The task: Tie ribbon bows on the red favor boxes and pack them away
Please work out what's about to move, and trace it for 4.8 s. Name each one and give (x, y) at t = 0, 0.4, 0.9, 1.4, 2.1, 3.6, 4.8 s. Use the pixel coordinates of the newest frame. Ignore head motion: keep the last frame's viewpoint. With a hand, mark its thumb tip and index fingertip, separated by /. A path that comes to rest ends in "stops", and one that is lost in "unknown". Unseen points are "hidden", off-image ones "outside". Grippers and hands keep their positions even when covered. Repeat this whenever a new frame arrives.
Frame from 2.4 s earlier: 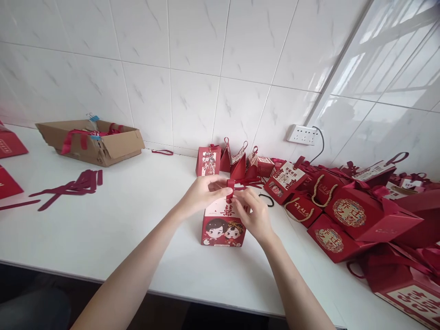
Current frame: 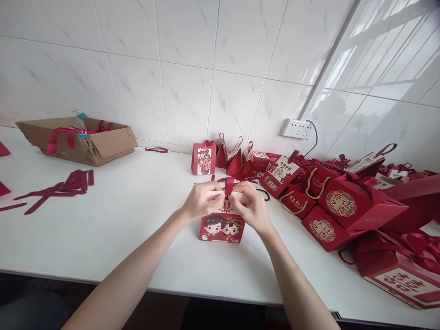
red favor box with cartoon wedding couple: (223, 218) (223, 219) (223, 220) (223, 220) (223, 218) (234, 186) (224, 215)
left hand: (224, 197)/(220, 200) (224, 196)/(220, 202) (224, 198)/(222, 200) (223, 197)/(220, 201) (226, 196)/(219, 202) (216, 175)/(222, 169) (228, 195)/(228, 196)
right hand: (230, 196)/(231, 198) (232, 195)/(231, 197) (233, 196)/(232, 198) (233, 197)/(232, 199) (234, 196)/(231, 197) (237, 187)/(229, 193) (233, 193)/(230, 191)

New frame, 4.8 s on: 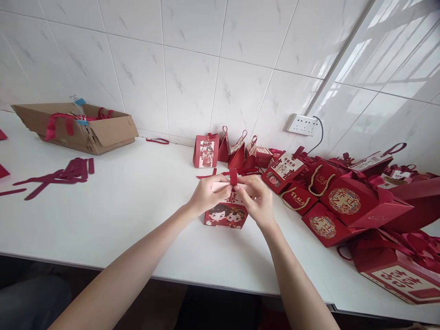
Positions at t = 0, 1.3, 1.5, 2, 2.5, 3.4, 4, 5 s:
red favor box with cartoon wedding couple: (227, 207) (227, 211) (228, 210) (228, 210) (234, 225) (237, 232) (253, 243) (238, 221)
left hand: (231, 188)/(231, 188) (232, 187)/(228, 192) (232, 190)/(228, 192) (232, 188)/(227, 193) (236, 189)/(230, 196) (235, 190)/(227, 204) (243, 207)/(266, 214) (239, 183)/(235, 192)
right hand: (237, 186)/(234, 184) (238, 187)/(236, 184) (238, 187)/(237, 184) (239, 188)/(237, 184) (243, 189)/(242, 185) (252, 187)/(246, 189) (270, 174)/(266, 179) (249, 179)/(251, 185)

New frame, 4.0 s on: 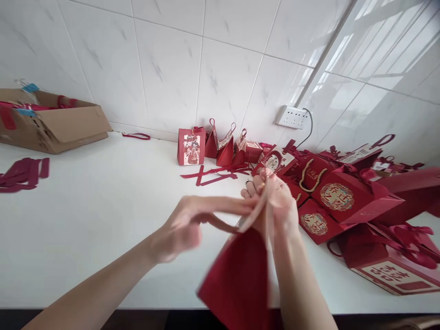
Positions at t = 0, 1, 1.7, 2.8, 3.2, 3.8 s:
red favor box with cartoon wedding couple: (241, 270) (224, 232) (223, 251) (226, 248) (226, 249) (215, 206)
left hand: (223, 231)/(256, 230) (224, 186)/(220, 195) (226, 203)/(216, 212) (228, 203)/(220, 212) (224, 196)/(210, 209) (198, 171)/(187, 186)
right hand: (260, 173)/(256, 179) (236, 180)/(239, 187) (234, 181)/(234, 190) (234, 180)/(235, 192) (235, 180)/(235, 192) (231, 181)/(237, 176)

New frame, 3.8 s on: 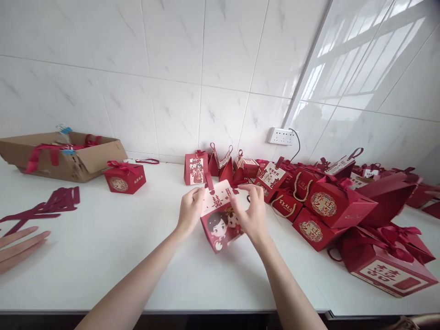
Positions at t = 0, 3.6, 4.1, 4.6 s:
left hand: (205, 189)/(198, 203) (227, 234)/(216, 245) (229, 241)/(218, 246) (169, 198)/(165, 185)

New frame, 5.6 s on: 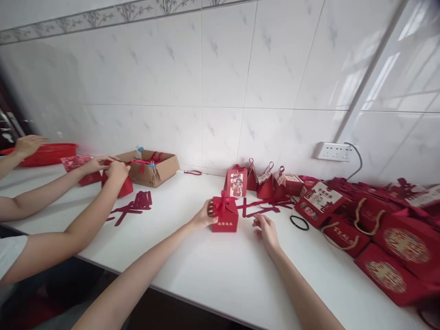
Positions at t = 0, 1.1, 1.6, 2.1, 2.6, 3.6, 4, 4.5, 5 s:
small red hexagonal favor box with ribbon bow: (224, 214) (284, 239) (277, 224) (274, 222) (271, 221) (271, 221) (273, 218) (273, 218) (268, 217)
left hand: (222, 219)/(217, 200) (282, 248)/(272, 217) (269, 239)/(262, 204) (275, 225)/(267, 204) (272, 223)/(261, 206) (273, 224)/(261, 204) (264, 218)/(255, 211) (264, 213)/(260, 217) (258, 207)/(253, 210)
right hand: (255, 213)/(254, 219) (296, 212)/(295, 219) (297, 213)/(292, 220) (285, 221)/(288, 229) (286, 224)/(288, 232) (288, 218)/(293, 228) (287, 215)/(290, 224) (286, 218)/(289, 225) (286, 219)/(288, 226)

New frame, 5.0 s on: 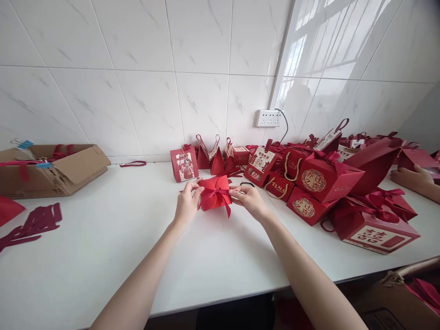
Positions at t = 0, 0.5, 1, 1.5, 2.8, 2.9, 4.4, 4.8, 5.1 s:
left hand: (202, 186)/(199, 192) (215, 193)/(201, 178) (214, 194)/(200, 178) unknown
right hand: (229, 190)/(233, 197) (225, 192)/(231, 198) (219, 206)/(227, 215) (220, 214)/(225, 219) (201, 216)/(200, 226) (201, 214)/(202, 224) (220, 211)/(219, 228) (220, 220)/(223, 236) (227, 189)/(238, 199)

